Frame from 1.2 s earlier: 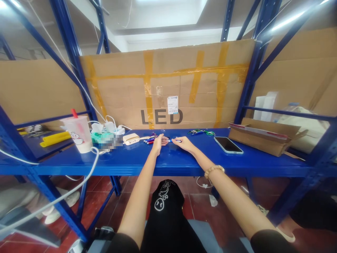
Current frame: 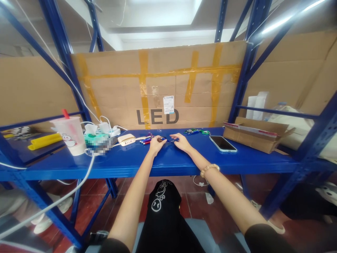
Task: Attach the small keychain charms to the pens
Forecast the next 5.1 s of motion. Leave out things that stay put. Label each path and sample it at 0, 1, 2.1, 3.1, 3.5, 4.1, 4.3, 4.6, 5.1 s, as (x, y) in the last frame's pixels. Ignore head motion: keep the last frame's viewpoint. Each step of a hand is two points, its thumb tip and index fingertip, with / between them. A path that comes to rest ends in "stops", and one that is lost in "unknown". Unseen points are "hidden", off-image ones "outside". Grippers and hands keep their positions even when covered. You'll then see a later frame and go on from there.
bunch of blue and dark pens: (167, 141) (160, 138) hidden hidden hidden hidden hidden hidden hidden
bunch of green and dark pens: (204, 132) (204, 132) (201, 133) (169, 138) (169, 140) stops
left hand: (167, 140)/(165, 140) (158, 141)/(160, 141) (167, 140)/(166, 141) (168, 137)/(167, 140) (166, 138)/(167, 146) (165, 139)/(169, 141) (164, 138)/(169, 140) (163, 137)/(169, 140) (161, 135)/(169, 140)
right hand: (177, 142)/(169, 136) (194, 135)/(201, 131) (197, 130)/(197, 130) (170, 139)/(167, 138) (167, 141)/(168, 142) stops

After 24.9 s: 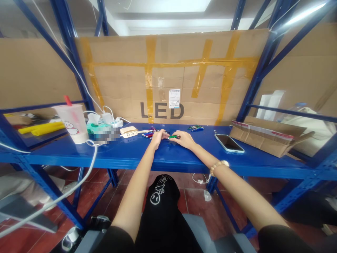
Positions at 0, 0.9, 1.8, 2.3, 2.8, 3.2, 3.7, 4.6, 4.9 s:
bunch of green and dark pens: (173, 136) (172, 137) (173, 136) (173, 136) (173, 137) (174, 136) (172, 136) (169, 135) (165, 134)
left hand: (165, 130)/(170, 135) (164, 129)/(171, 136) (165, 129)/(170, 135) (165, 129)/(171, 135) (165, 130)/(170, 136) (165, 129)/(170, 136) (164, 130)/(170, 135) (167, 130)/(167, 135) (167, 133)/(161, 135)
right hand: (170, 138)/(170, 138) (170, 138)/(170, 139) (171, 136)/(170, 137) (170, 137)/(171, 138) (170, 138)/(171, 138) (170, 137)/(171, 138) (171, 137)/(170, 137) (173, 133)/(172, 131) (189, 133)/(191, 131)

